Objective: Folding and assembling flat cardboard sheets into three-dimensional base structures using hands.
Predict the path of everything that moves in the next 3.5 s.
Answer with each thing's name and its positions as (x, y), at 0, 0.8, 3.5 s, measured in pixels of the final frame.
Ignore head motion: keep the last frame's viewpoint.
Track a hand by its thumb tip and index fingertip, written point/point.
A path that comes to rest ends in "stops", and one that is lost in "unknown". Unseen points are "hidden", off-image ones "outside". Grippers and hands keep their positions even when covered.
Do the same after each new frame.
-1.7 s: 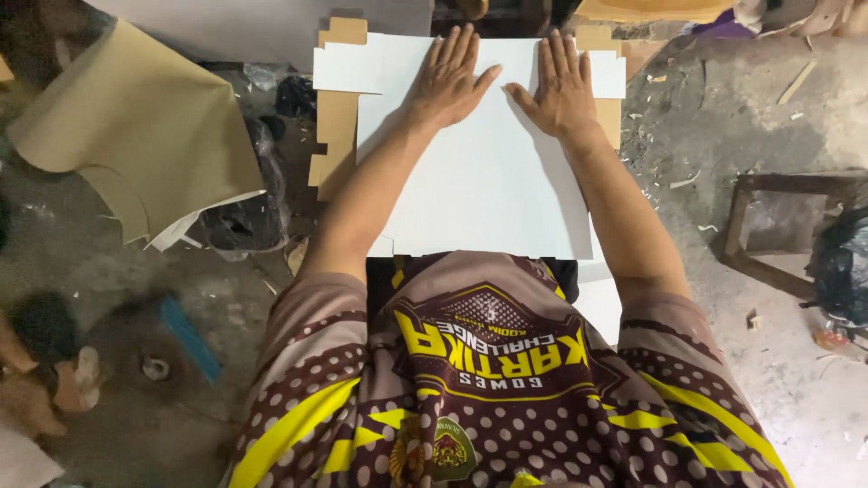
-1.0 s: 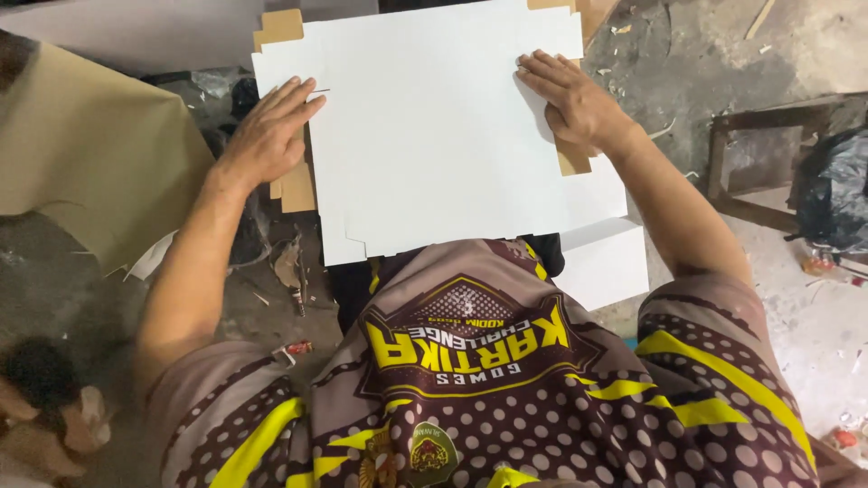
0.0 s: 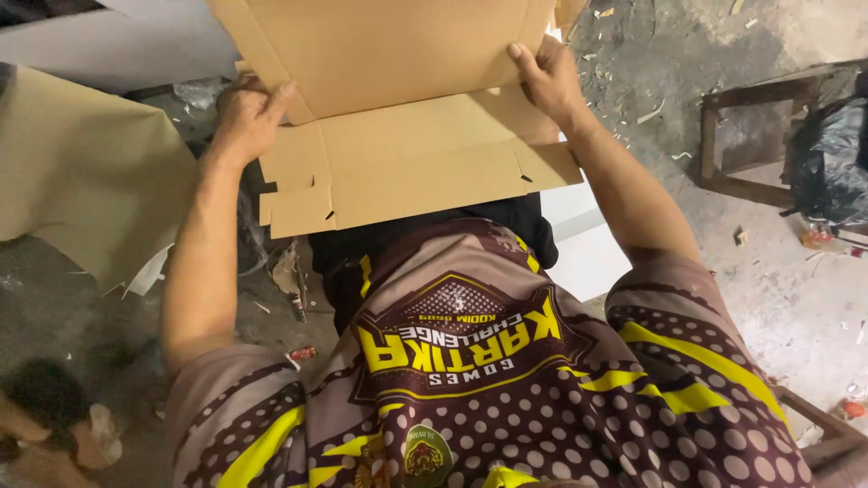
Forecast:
white and brown cardboard box blank: (407, 102) (416, 108) (430, 71)
left hand: (289, 89)/(277, 117) (336, 108)/(326, 68) outside
right hand: (515, 51)/(520, 62) (491, 53)/(515, 1) (508, 58)/(513, 51)

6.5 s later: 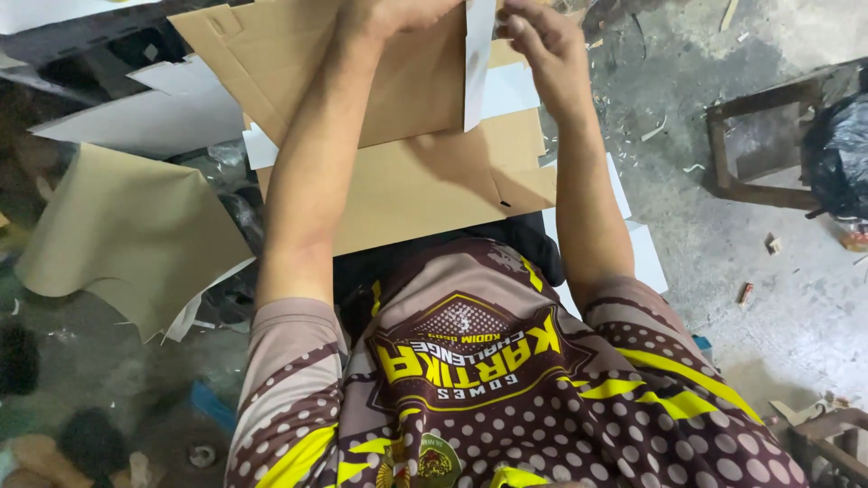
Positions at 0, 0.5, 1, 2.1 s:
right hand: (518, 24)/(509, 7) (508, 8)/outside outside (494, 22)/(487, 10)

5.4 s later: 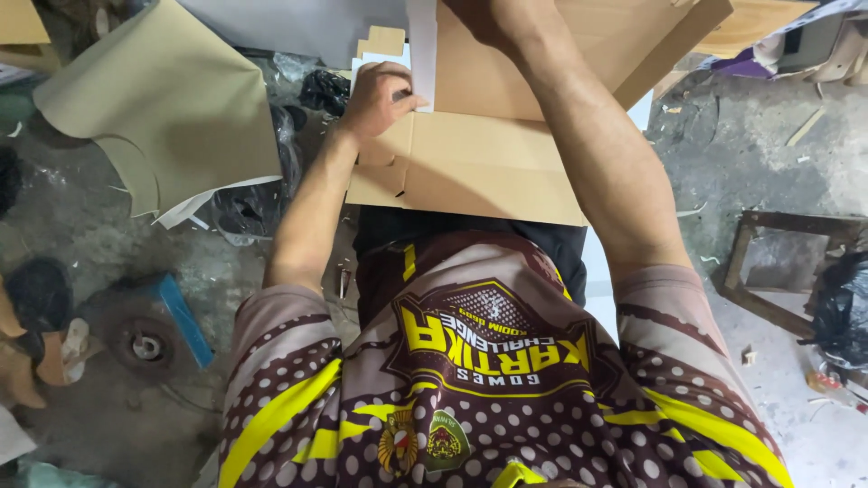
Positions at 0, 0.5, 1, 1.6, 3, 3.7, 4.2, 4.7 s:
white and brown cardboard box blank: (488, 108) (500, 105) (500, 104) (500, 105) (523, 102) (521, 128) stops
left hand: (425, 101)/(412, 97) (401, 2)/outside outside outside (427, 12)/outside outside (458, 35)/(453, 8) (453, 55)/(446, 27)

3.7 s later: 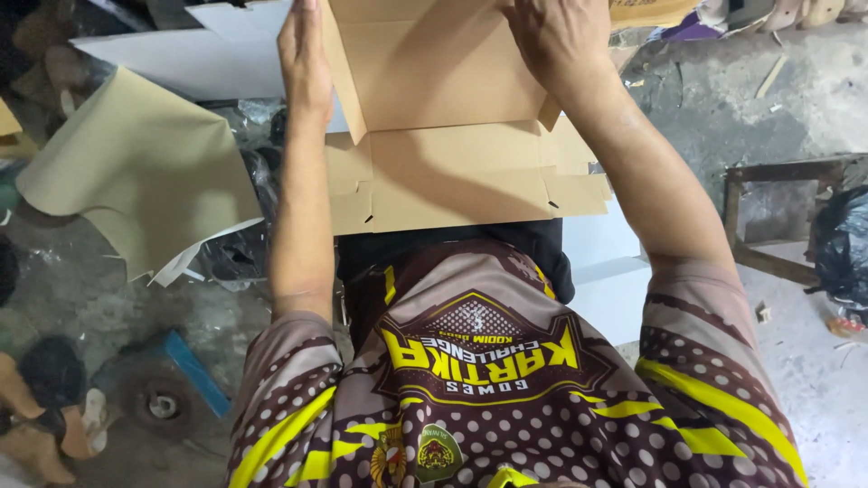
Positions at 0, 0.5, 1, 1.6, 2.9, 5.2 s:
left hand: (311, 8)/outside (363, 37)/(357, 10) (371, 57)/(358, 31) (446, 37)/(451, 14) (419, 43)/(402, 38) (344, 19)/(345, 0)

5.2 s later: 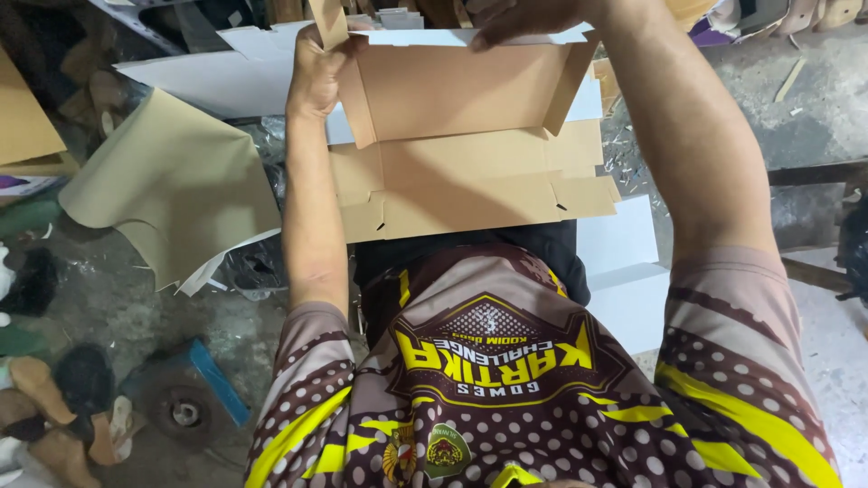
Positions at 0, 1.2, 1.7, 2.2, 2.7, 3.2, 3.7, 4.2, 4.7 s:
white and brown cardboard box blank: (464, 129) (479, 130) (484, 132) (485, 130) (490, 121) (491, 124) (480, 123) stops
left hand: (364, 47)/(365, 30) (444, 38)/(451, 28) (449, 46)/(454, 34) (456, 67)/(472, 18) outside outside outside (355, 4)/(375, 0) (370, 7)/(361, 27)
right hand: (475, 47)/(482, 14) (511, 32)/(511, 16) (563, 38)/(567, 30) (615, 35)/(616, 47) (613, 29)/(610, 11) (607, 39)/(594, 23) (594, 31)/(581, 26) (583, 14)/(573, 11) (584, 8)/(573, 6)

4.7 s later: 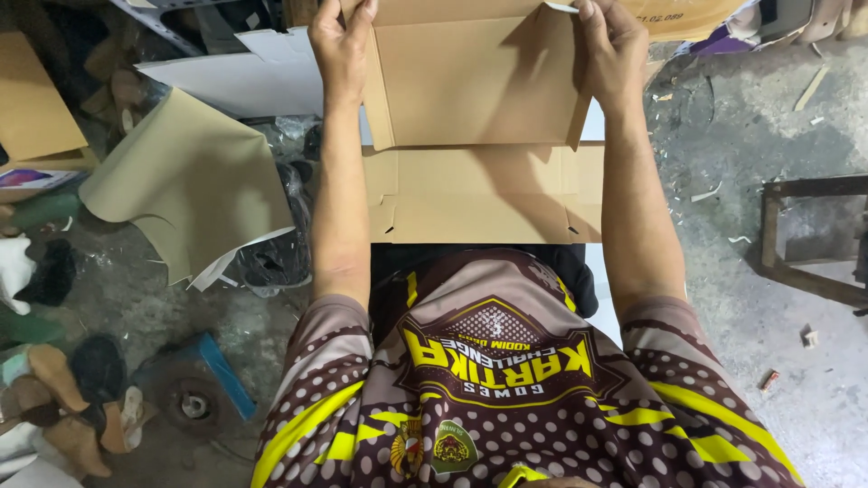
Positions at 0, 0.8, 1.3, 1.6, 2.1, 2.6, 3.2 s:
white and brown cardboard box blank: (477, 129) (481, 137) (492, 137) (486, 139) (484, 142) stops
left hand: (369, 5)/(360, 25) (401, 27)/(372, 37) (374, 19)/(382, 35) (365, 18)/(373, 24) (370, 25)/(368, 9) (382, 35)/(384, 34) (392, 43)/(392, 25)
right hand: (586, 8)/(576, 5) (584, 11)/(604, 6) (616, 20)/(607, 16) (614, 18)/(595, 29) (607, 30)/(597, 24) (606, 37)/(595, 29) (588, 39)/(585, 36)

